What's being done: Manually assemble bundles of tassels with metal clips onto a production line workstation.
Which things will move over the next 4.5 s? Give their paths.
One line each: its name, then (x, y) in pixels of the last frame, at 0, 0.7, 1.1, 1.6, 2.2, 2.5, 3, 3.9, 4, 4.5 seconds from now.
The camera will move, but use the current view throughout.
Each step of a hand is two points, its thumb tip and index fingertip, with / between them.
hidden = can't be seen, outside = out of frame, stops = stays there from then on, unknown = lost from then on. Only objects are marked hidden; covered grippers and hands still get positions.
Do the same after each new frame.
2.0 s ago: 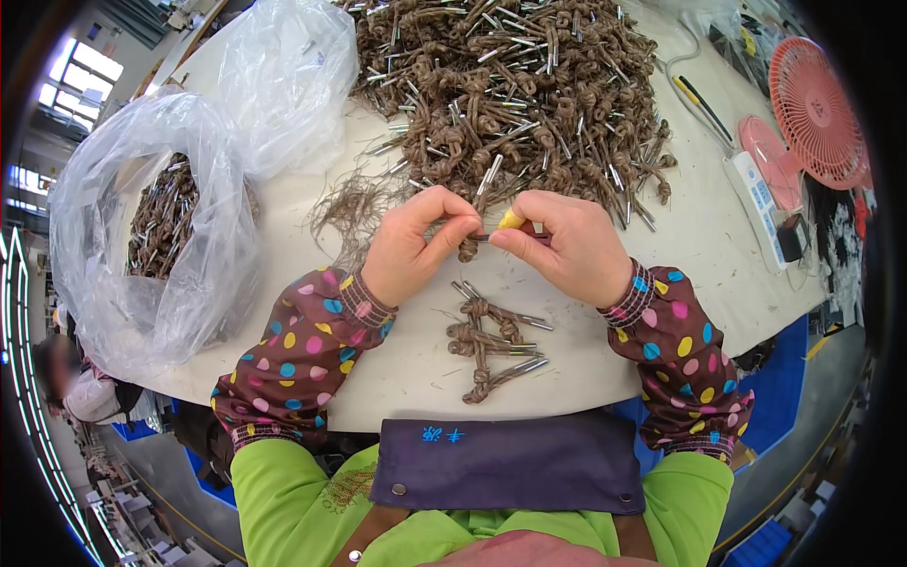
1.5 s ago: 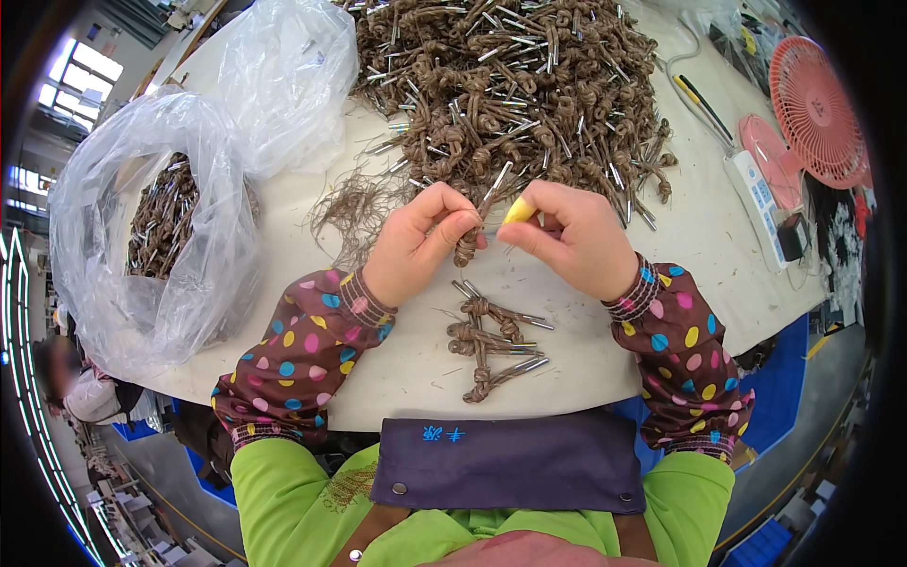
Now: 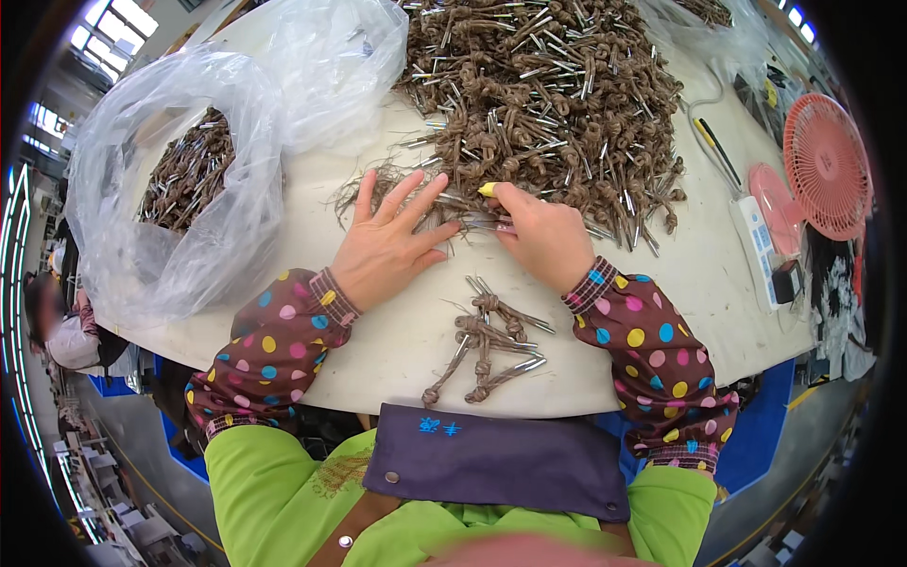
small thread snips: (493, 224) (546, 215) (543, 186) (540, 171) (565, 164) (556, 183) (568, 182) (572, 196) (570, 196) (539, 217)
knotted brown cord with metal tips: hidden hidden (439, 148) (439, 205) (483, 187) (495, 207) (522, 204) (535, 215) (532, 219) (508, 222)
clump of loose brown threads: (380, 196) (373, 198) (397, 195) (382, 192) (368, 193) (368, 193) (366, 196) (376, 215) (375, 214) (353, 205)
left hand: (433, 257)/(449, 229) (421, 211)/(410, 189) (415, 182)/(410, 174) (399, 216)/(395, 207) (445, 209)/(446, 202) (463, 210)/(462, 202) (457, 223)/(470, 184) (403, 224)/(393, 171) (401, 233)/(400, 188) (490, 217)/(497, 195)
right hand: (502, 231)/(500, 197) (546, 220)/(550, 186) (514, 185)/(521, 158) (500, 175)/(511, 151) (529, 160)/(537, 135) (518, 183)/(525, 140) (536, 185)/(540, 159) (548, 205)/(549, 172) (543, 207)/(543, 173) (510, 225)/(515, 189)

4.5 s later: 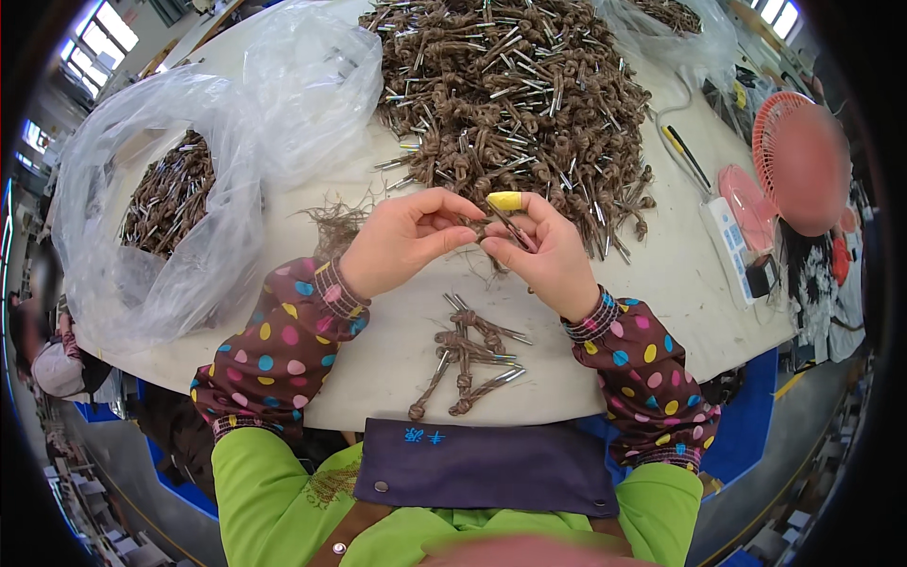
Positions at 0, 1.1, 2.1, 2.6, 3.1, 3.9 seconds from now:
left hand: (468, 235)/(474, 213) (457, 232)/(461, 210) (420, 184)/(421, 161) (448, 222)/(452, 212) (447, 221)/(445, 213) (448, 215)/(447, 212)
right hand: (487, 241)/(491, 206) (501, 241)/(503, 212) (505, 235)/(499, 232) (499, 240)/(493, 237) (494, 238)/(520, 220) (494, 233)/(514, 214)

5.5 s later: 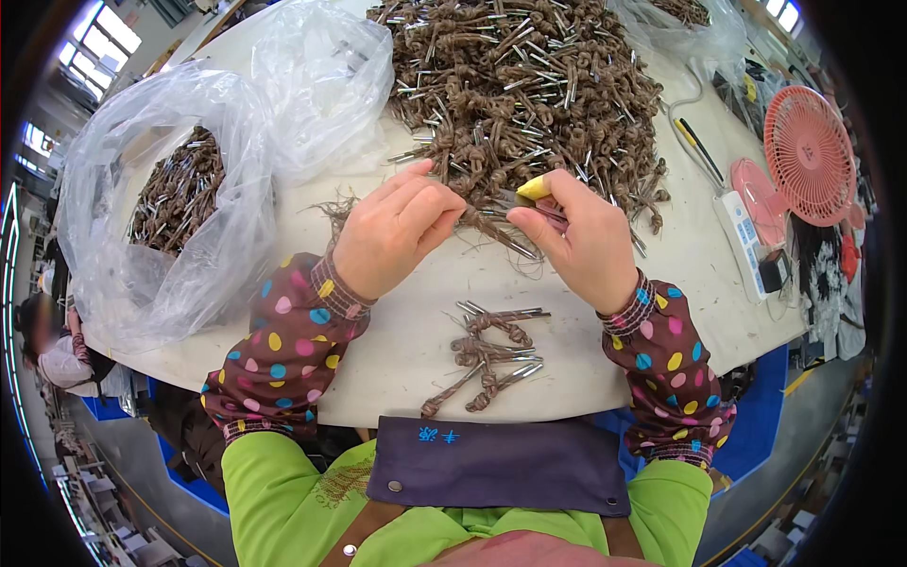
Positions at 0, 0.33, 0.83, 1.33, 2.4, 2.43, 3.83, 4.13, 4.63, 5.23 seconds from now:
small thread snips: (536, 211) (493, 219) (531, 207) (537, 210) (533, 218) (531, 231) (548, 195) (560, 197) (547, 224) (565, 208)
knotted brown cord with metal tips: (495, 231) (478, 223) (471, 208) (489, 219) (477, 207) (472, 205) (493, 234) (510, 231) (500, 237) (516, 227)
left hand: (454, 209)/(453, 205) (456, 211)/(454, 211) (437, 192)/(428, 186) (455, 223)/(483, 195) (463, 215)/(467, 222) (462, 213)/(467, 221) (471, 226)/(469, 226) (425, 178)/(428, 166) (483, 250)/(497, 250) (476, 240)/(490, 189)
right hand: (508, 219)/(522, 205) (491, 229)/(518, 224) (499, 218)/(524, 193) (513, 220)/(523, 202) (514, 226)/(536, 200) (507, 236)/(529, 212) (510, 211)/(509, 198) (522, 215)/(517, 198) (509, 232)/(503, 211) (528, 219)/(523, 195)

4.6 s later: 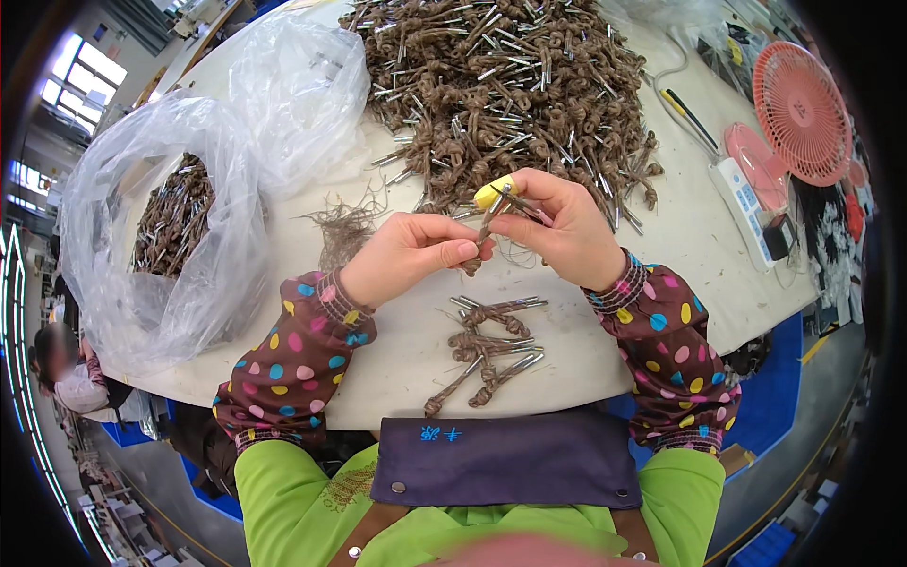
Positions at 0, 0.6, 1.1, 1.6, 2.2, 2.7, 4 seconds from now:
small thread snips: (530, 211) (548, 193) (555, 183) (558, 175) (555, 181) (547, 180) (532, 203)
knotted brown cord with metal tips: (485, 230) (500, 217) (504, 208) (504, 200) (508, 211) (496, 200) (478, 221)
left hand: (469, 244)/(485, 243) (460, 235)/(471, 182) (446, 240)/(451, 226) (457, 248)/(457, 208) (458, 233)/(456, 229) (409, 211)/(420, 185) (467, 235)/(471, 237)
right hand: (492, 223)/(485, 202) (511, 208)/(503, 184) (519, 198)/(511, 174) (518, 186)/(518, 170) (518, 182)/(530, 176) (512, 191)/(521, 179) (503, 206)/(507, 171)

